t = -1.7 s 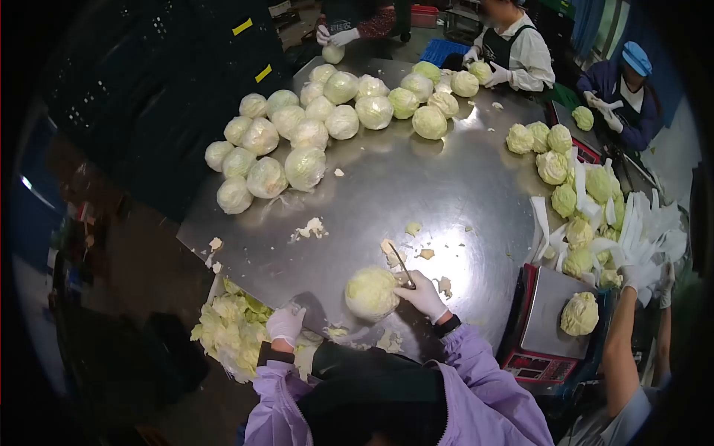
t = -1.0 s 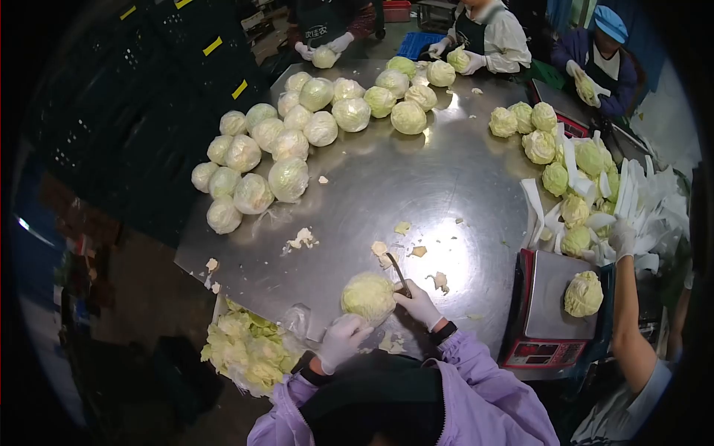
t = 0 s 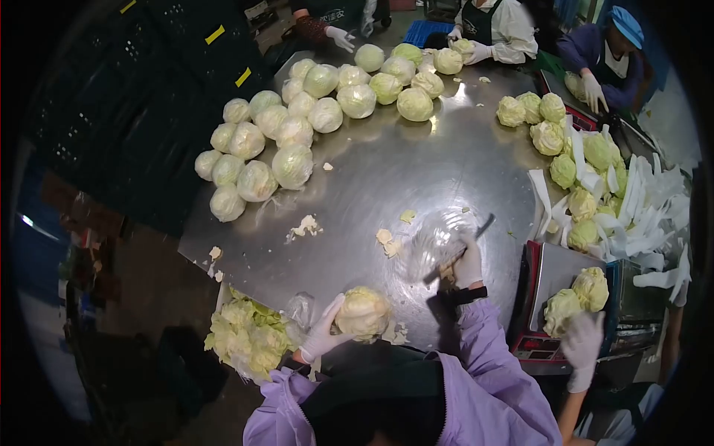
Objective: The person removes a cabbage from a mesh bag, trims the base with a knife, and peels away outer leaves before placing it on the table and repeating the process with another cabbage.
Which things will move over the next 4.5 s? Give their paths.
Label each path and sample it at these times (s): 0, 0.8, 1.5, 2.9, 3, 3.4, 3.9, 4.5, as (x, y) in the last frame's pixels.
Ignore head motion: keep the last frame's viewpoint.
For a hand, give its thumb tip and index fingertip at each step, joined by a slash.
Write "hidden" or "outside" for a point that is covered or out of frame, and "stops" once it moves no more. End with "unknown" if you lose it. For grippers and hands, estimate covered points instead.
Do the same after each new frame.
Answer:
pale green cabbage: (363, 313) (369, 317) (382, 304) (374, 313) (371, 313) (374, 298) (389, 299) (364, 301)
trimming knife: (477, 234) (439, 259) (394, 297) (414, 292) (412, 298) (397, 274) (417, 242) (371, 294)
white mesh bag: (431, 248) (301, 302) (352, 283) hidden hidden hidden hidden hidden
left hand: (356, 335)/(345, 297) (300, 337)/(284, 325) (394, 312)/(366, 285) (271, 334)/(267, 339) (307, 309)/(310, 310) (347, 306)/(348, 297) (390, 318)/(379, 284) (361, 301)/(346, 283)
right hand: (461, 235)/(453, 231) (429, 281)/(426, 270) (409, 326)/(410, 317) (401, 319)/(410, 295) (405, 319)/(401, 310) (403, 298)/(397, 283) (414, 269)/(410, 256) (389, 303)/(385, 280)

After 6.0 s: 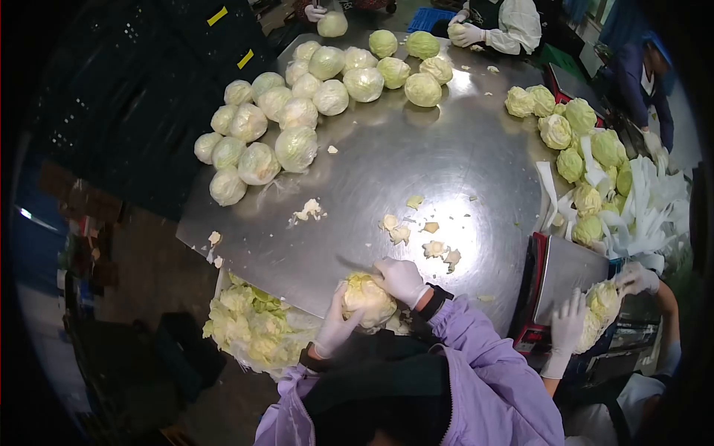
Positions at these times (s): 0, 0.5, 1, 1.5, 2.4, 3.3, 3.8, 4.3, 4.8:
pale green cabbage: (368, 299) (352, 300) (373, 288) (381, 289) (373, 297) (369, 303) (373, 301) (383, 296) (367, 296)
trimming knife: (361, 268) (393, 219) (381, 266) (388, 276) (406, 250) (382, 274) (410, 265) (393, 286) (406, 251)
cabbage base piece: hidden (392, 236) (402, 225) stops
outer cabbage leaves: hidden hidden hidden hidden (402, 262) (422, 283) stops
left hand: (362, 312)/(345, 285) (341, 316)/(333, 298) (388, 307)/(351, 270) (395, 307)/(368, 273) (382, 320)/(355, 284) (363, 331)/(346, 287) (385, 318)/(353, 284) (398, 317)/(371, 278) (374, 313)/(351, 279)
right hand: (372, 278)/(376, 268) (397, 242)/(405, 232) (390, 291)/(392, 269) (395, 290)/(401, 269) (408, 264)/(414, 258) (386, 295)/(392, 277) (412, 286)/(414, 280) (398, 304)/(407, 280) (412, 272)/(420, 267)

